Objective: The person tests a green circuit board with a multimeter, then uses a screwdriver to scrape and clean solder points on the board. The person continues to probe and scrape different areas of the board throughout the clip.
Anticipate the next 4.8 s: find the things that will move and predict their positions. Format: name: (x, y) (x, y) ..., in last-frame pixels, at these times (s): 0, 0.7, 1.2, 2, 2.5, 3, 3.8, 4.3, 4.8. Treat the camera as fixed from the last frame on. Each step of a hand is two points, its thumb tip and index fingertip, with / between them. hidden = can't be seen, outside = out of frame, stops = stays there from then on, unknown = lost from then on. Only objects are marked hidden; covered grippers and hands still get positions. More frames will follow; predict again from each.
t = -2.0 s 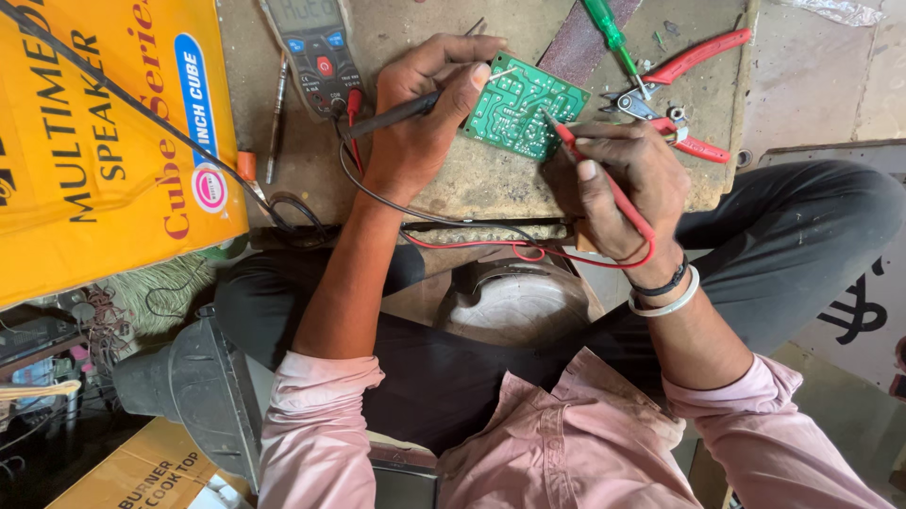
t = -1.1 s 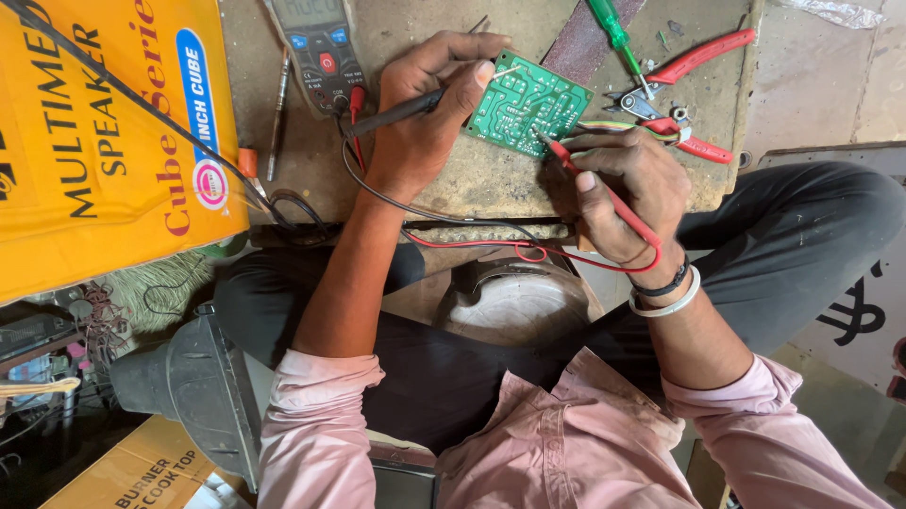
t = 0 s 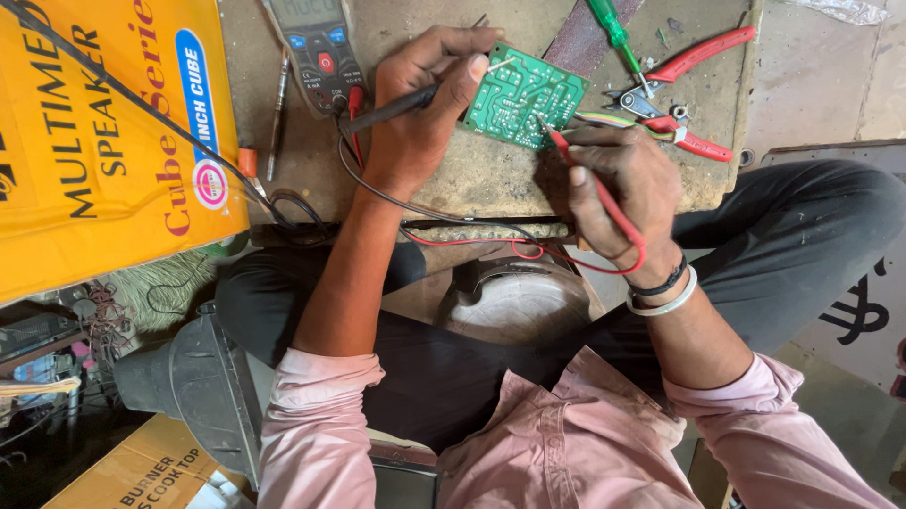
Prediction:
red multimeter probe: (597, 185) (633, 173) (626, 193) (622, 193) (623, 194) (623, 192) (623, 192) (621, 192) (610, 205)
right hand: (573, 164)/(584, 156) (646, 154)/(631, 123) (593, 150)/(603, 144) (583, 161)/(588, 150) (585, 162)/(591, 154) (584, 157)/(592, 152) (585, 157)/(595, 149) (581, 158)/(591, 153) (565, 174)/(573, 160)

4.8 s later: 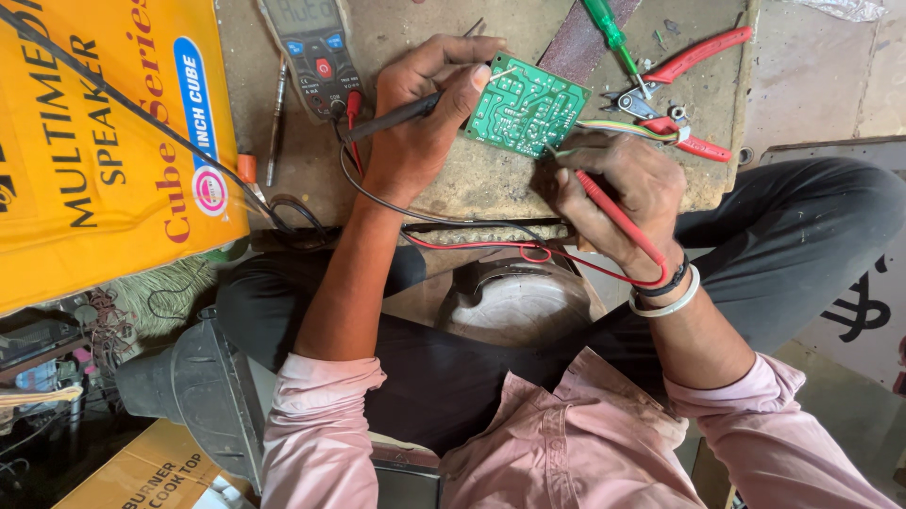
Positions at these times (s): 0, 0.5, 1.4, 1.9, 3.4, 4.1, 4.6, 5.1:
right hand: (564, 175)/(572, 162) (573, 167)/(580, 159) (562, 185)/(567, 173) (562, 188)/(565, 175) (562, 165)/(577, 145) (550, 182)/(558, 163) stops

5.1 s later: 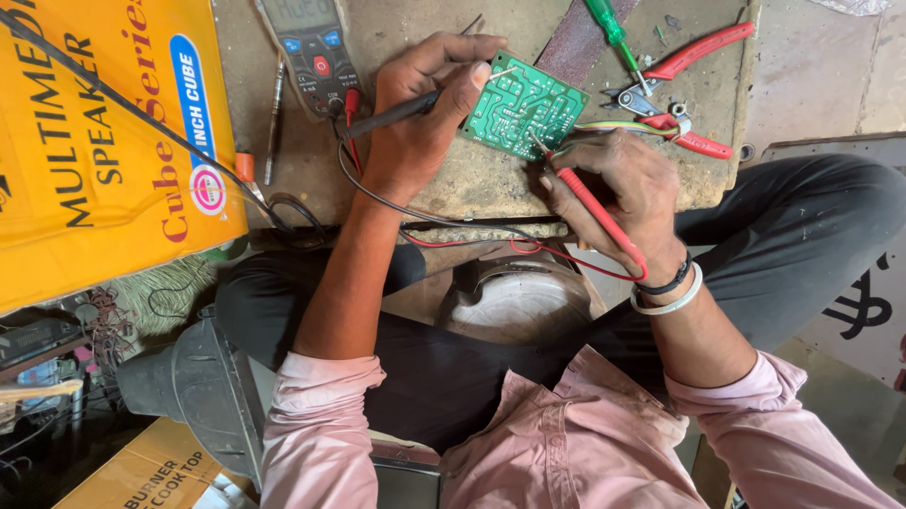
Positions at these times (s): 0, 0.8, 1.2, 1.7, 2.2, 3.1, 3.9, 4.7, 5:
right hand: (548, 183)/(562, 160) (560, 173)/(564, 151) (558, 181)/(556, 157) (552, 191)/(548, 165) stops

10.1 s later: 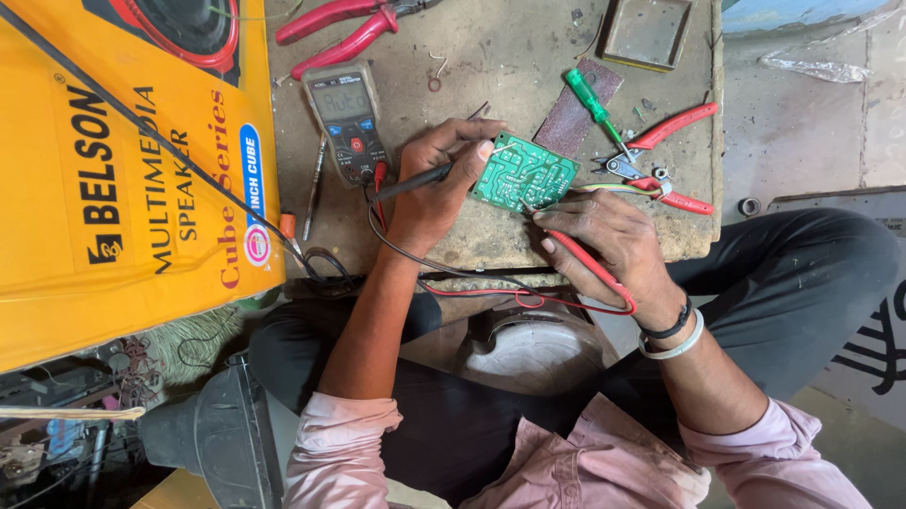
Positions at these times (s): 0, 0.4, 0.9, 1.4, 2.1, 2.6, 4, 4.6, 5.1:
red multimeter probe: (578, 252) (578, 251) (579, 251) (578, 251) (578, 252) (577, 254) (577, 252) (583, 236) (589, 226)
right hand: (549, 249)/(546, 223) (551, 250)/(546, 224) (550, 249)/(547, 225) (550, 251)/(545, 223) (551, 252)/(547, 226) (550, 249)/(546, 230) (548, 245)/(545, 219) (556, 226)/(568, 209) (563, 212)/(577, 200)

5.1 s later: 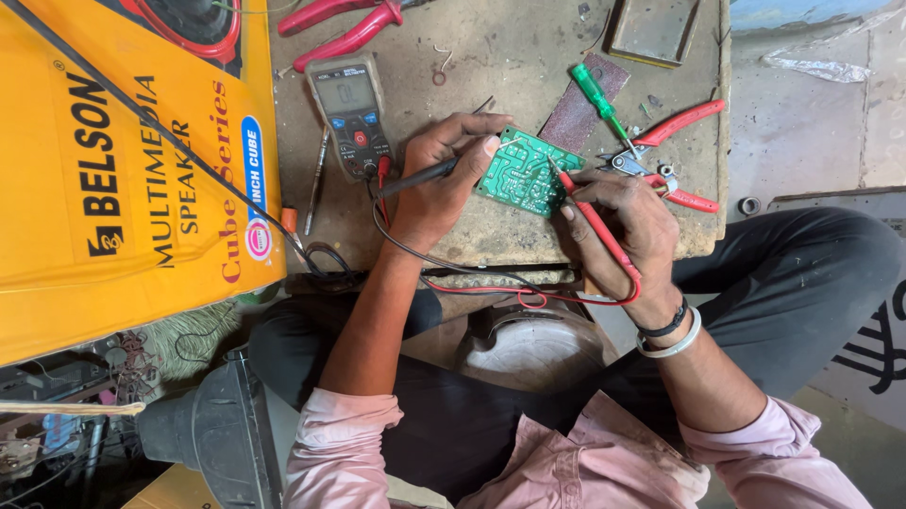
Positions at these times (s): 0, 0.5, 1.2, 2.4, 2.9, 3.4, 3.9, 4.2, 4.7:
red multimeter probe: (595, 222) (594, 221) (593, 222) (594, 222) (592, 223) (592, 224) (597, 231) (601, 234) (606, 238)
black multimeter probe: (435, 171) (434, 171) (434, 172) (433, 172) (433, 173) (431, 173) (427, 178) stops
left hand: (494, 144)/(503, 127) (492, 145)/(501, 126) (493, 144)/(503, 126) (494, 146)/(504, 128) (493, 145)/(502, 130) (495, 145)/(504, 127) (489, 150)/(499, 133) (479, 143)/(485, 129) (482, 146)/(487, 134)
right hand: (568, 208)/(583, 196) (569, 211)/(583, 196) (569, 211)/(584, 196) (569, 213)/(581, 198) (568, 213)/(582, 198) (567, 214)/(581, 199) (569, 218)/(578, 203) (570, 220)/(583, 205) (578, 222)/(597, 210)

